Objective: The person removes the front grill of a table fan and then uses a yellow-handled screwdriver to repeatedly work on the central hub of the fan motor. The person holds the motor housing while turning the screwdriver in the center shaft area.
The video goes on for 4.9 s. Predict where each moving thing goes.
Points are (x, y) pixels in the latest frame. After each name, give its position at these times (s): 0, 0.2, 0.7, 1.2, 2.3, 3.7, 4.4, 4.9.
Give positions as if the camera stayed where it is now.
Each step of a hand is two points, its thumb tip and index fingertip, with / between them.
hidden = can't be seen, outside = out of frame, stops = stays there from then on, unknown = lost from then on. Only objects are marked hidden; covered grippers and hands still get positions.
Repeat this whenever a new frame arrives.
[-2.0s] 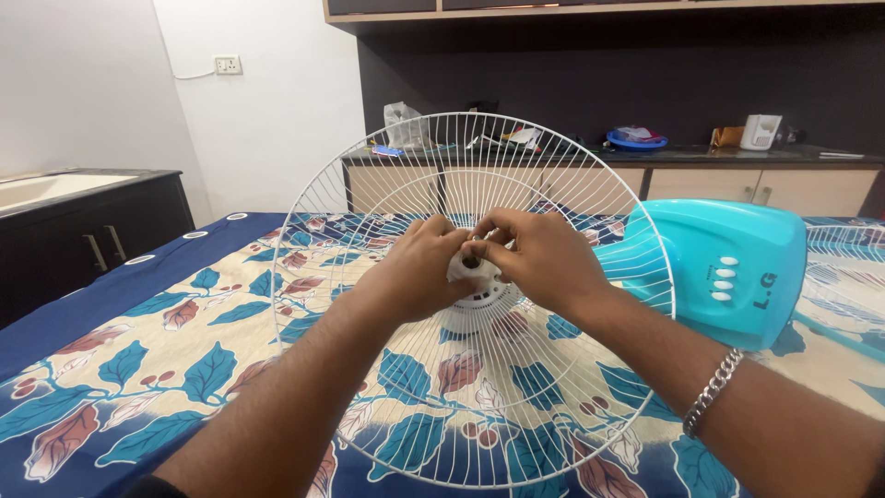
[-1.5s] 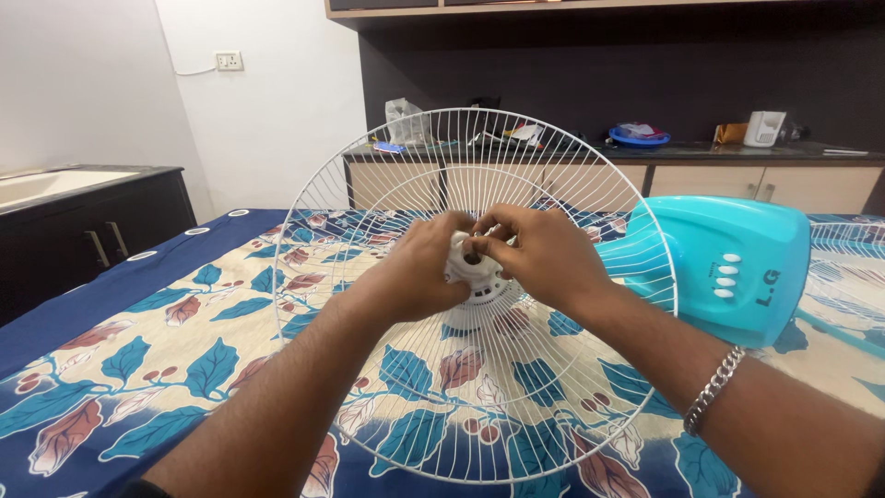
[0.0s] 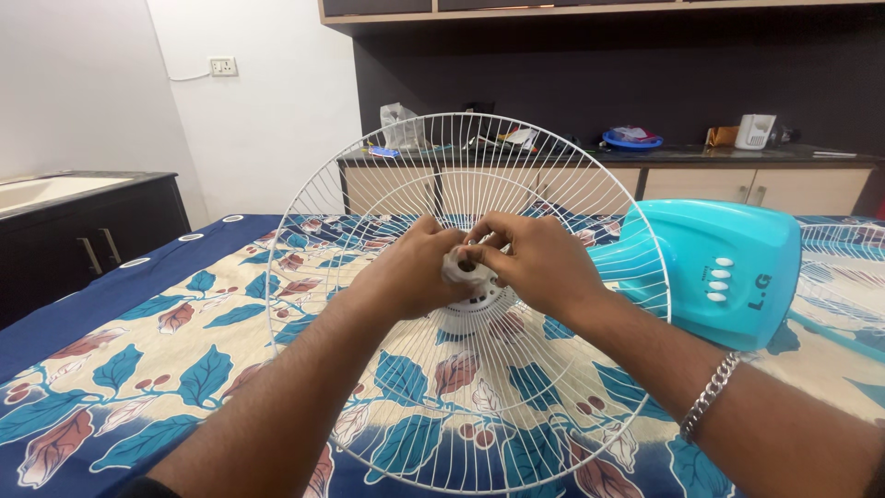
white plastic lock nut: (463, 267) (464, 266) (466, 263) (468, 266) (466, 258) (553, 240) (843, 262) hidden
turquoise table fan body with white motor: (626, 261) (627, 262) (628, 264) (627, 262) (629, 265) (617, 278) (625, 271) (624, 259)
left hand: (477, 298)/(465, 252) (483, 298)/(456, 251) (485, 300)/(450, 246) (496, 312)/(476, 234) (480, 277)/(469, 249) (479, 327)/(471, 310) (461, 292)/(451, 278) (463, 271)/(450, 262)
right hand: (475, 250)/(475, 249) (472, 250)/(474, 248) (476, 253)/(476, 250) (479, 254)/(477, 250) (473, 264)/(476, 257) (568, 235)/(564, 219) (869, 263)/(870, 256) (856, 263)/(841, 288)

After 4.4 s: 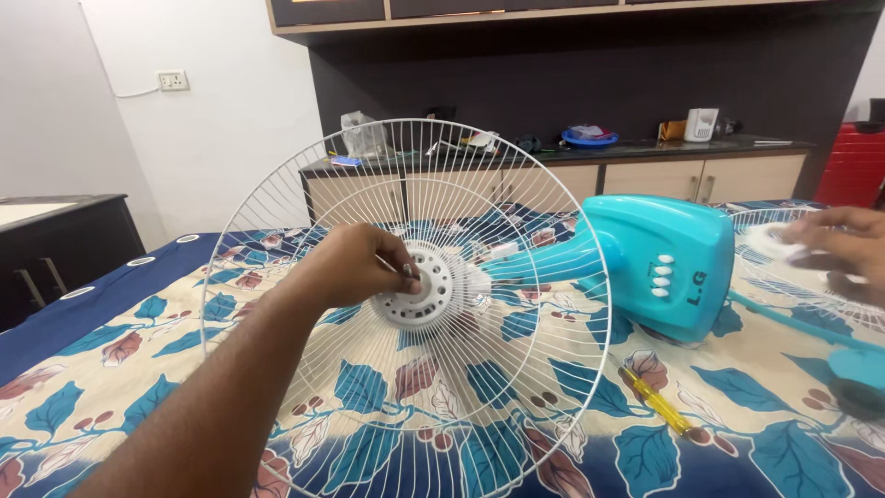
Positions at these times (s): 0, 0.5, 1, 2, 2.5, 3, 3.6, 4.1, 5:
white wire rear fan grill: (413, 288) (413, 288) (413, 288) (395, 306) (391, 311) (400, 307) (409, 302) (466, 413) (587, 165)
turquoise table fan body with white motor: (574, 261) (573, 250) (570, 254) (564, 268) (564, 268) (562, 259) (564, 243) (562, 264) (562, 264)
left hand: (416, 293)/(407, 279) (417, 271)/(405, 263) (415, 267)/(404, 249) (403, 344)/(370, 245) (251, 270)/(164, 248) (209, 279)/(246, 299) (219, 265)/(251, 283) (246, 287)/(277, 288) (333, 342)/(340, 265)
right hand: (796, 241)/(797, 234) (784, 242)/(775, 266) (559, 285)/(547, 308) (579, 308)/(543, 324) (576, 295)/(553, 312) (524, 270)/(495, 296) (544, 258)/(500, 296) (609, 238)/(549, 290) (722, 188)/(686, 197)

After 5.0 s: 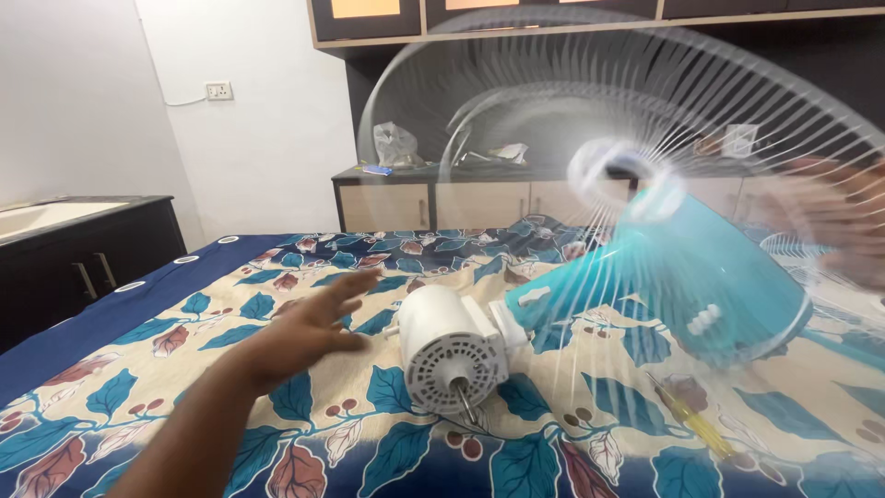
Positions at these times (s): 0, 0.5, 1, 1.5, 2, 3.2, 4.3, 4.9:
white wire rear fan grill: (625, 180) outside outside (801, 267) stops
yellow-handled screwdriver: (687, 415) (687, 415) (687, 415) (687, 415) (676, 408) (548, 310) (551, 303) (538, 286)
left hand: (370, 347)/(377, 272) (458, 408)/(471, 322) (464, 390)/(480, 310) (474, 316)/(469, 284) (469, 299)/(464, 281) (468, 400)/(450, 269) (470, 380)/(435, 282) (454, 352)/(406, 278)
right hand: (765, 204)/(725, 212) (807, 226)/(786, 234) (806, 264)/(802, 273) (774, 309)/(789, 321) (690, 432)/(703, 426) (502, 336)/(528, 320) (563, 303)/(543, 328) (540, 288)/(542, 279)

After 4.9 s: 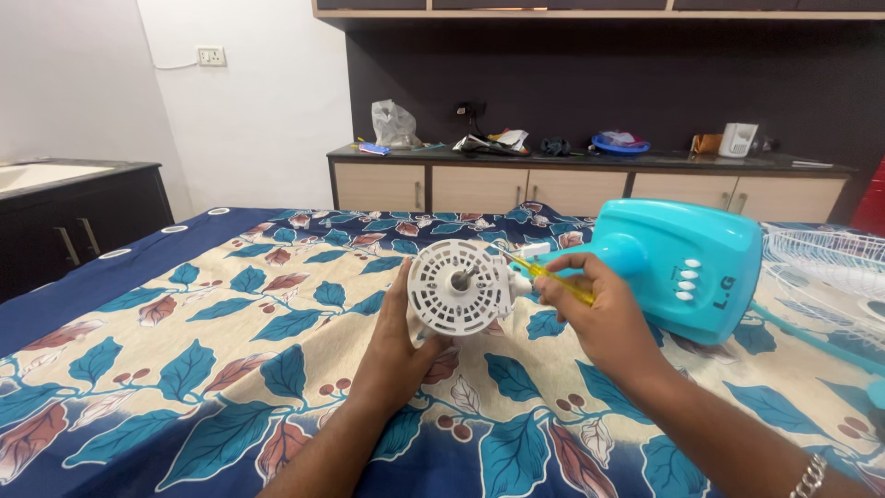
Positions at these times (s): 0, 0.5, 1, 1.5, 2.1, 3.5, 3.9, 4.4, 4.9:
yellow-handled screwdriver: (546, 275) (583, 307) (581, 315) (551, 288) (516, 299) (503, 272) (514, 274) (518, 279) (511, 281)
left hand: (450, 340)/(405, 262) (450, 335)/(399, 260) (450, 336)/(400, 261) (450, 338)/(400, 261) (448, 338)/(400, 261) (445, 340)/(404, 266) (469, 351)/(403, 271) (462, 344)/(408, 270) (461, 347)/(409, 270)
right hand: (542, 279)/(544, 270) (585, 304)/(576, 302) (578, 310)/(571, 309) (545, 294)/(547, 279) (508, 312)/(506, 289) (504, 280)/(499, 227) (508, 275)/(508, 214) (526, 286)/(529, 248) (517, 292)/(517, 226)

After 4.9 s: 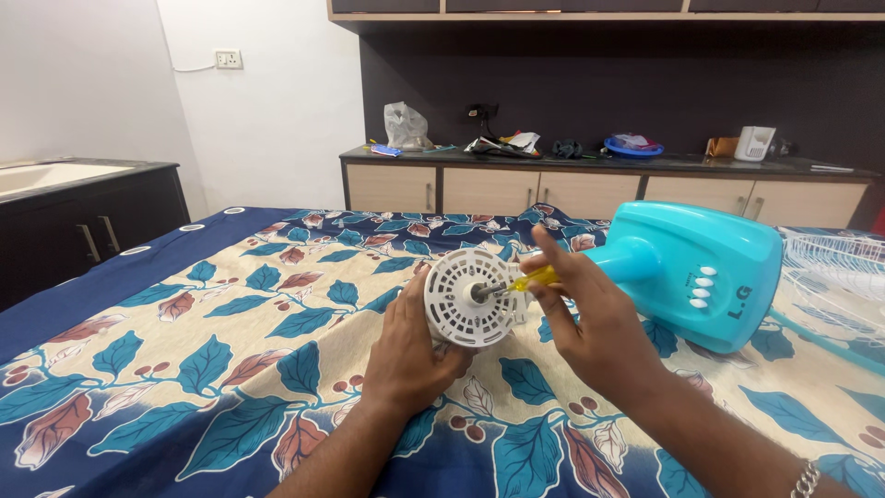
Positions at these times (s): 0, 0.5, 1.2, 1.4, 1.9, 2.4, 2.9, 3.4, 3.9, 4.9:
right hand: (533, 292)/(535, 227) (534, 289)/(543, 251) (539, 271)/(548, 235) (542, 278)/(537, 236) (534, 282)/(531, 231) (535, 289)/(530, 239) (544, 272)/(541, 225) (531, 289)/(530, 235) (525, 288)/(516, 243) (522, 276)/(522, 231)

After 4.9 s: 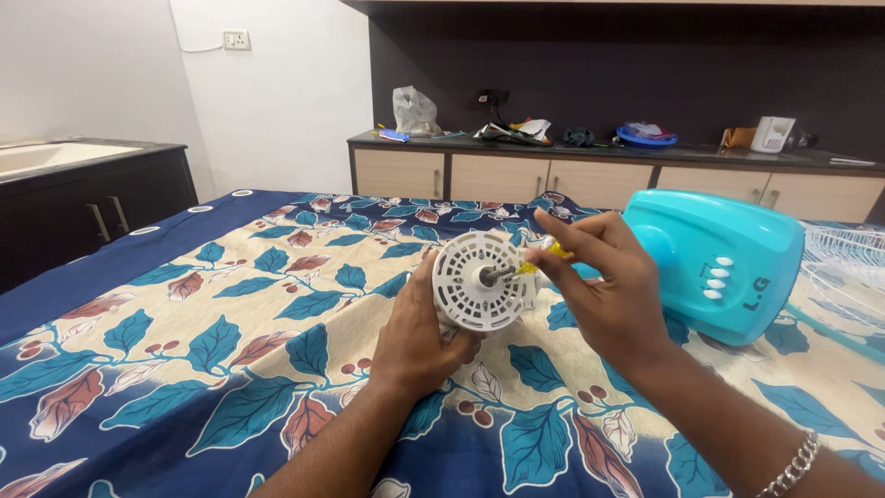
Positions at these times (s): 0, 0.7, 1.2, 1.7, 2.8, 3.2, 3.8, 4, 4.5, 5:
yellow-handled screwdriver: (535, 263) (535, 260) (539, 263) (533, 261) (529, 244) (533, 250) (534, 250) (531, 252) (541, 262) (547, 252)
right hand: (535, 261)/(536, 215) (538, 258)/(544, 200) (539, 258)/(542, 206) (536, 258)/(532, 208) (527, 229)/(530, 193) (529, 246)/(537, 207) (532, 243)/(536, 195) (538, 246)/(535, 202) (558, 246)/(546, 206) (543, 250)/(568, 188)

